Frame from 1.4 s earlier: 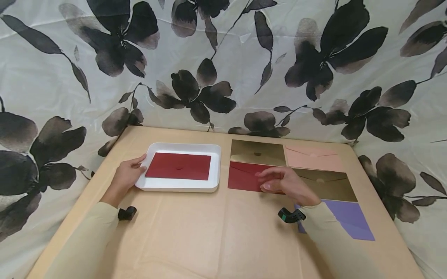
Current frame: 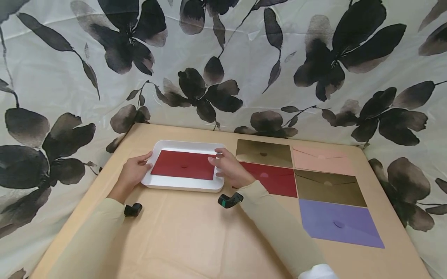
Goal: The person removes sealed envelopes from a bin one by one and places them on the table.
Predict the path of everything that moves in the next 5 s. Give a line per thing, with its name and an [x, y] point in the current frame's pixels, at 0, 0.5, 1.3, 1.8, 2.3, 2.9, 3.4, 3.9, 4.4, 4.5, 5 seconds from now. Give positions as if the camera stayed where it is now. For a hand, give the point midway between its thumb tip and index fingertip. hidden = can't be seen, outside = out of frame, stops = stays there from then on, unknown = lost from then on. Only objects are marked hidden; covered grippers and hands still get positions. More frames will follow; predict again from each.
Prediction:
dark red envelope: [184, 165] [183, 164] [187, 158] [197, 159] [208, 165] [224, 172] [234, 180] [242, 186] [248, 190] [250, 191] [256, 195]
right hand: [210, 155] [209, 156] [210, 156] [222, 158] [236, 164] [253, 173] [263, 181] [273, 187] [279, 193] [280, 194] [287, 198]

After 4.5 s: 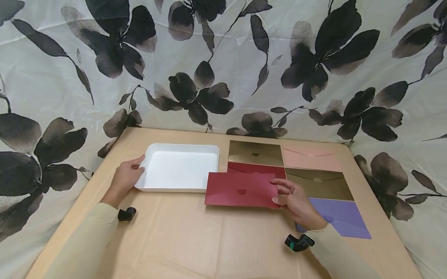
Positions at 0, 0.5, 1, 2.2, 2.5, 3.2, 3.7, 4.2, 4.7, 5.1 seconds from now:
dark red envelope: [242, 190] [249, 193] [254, 196] [260, 206] stops
right hand: [271, 191] [277, 195] [283, 197] [287, 206] [287, 209] [287, 212] stops

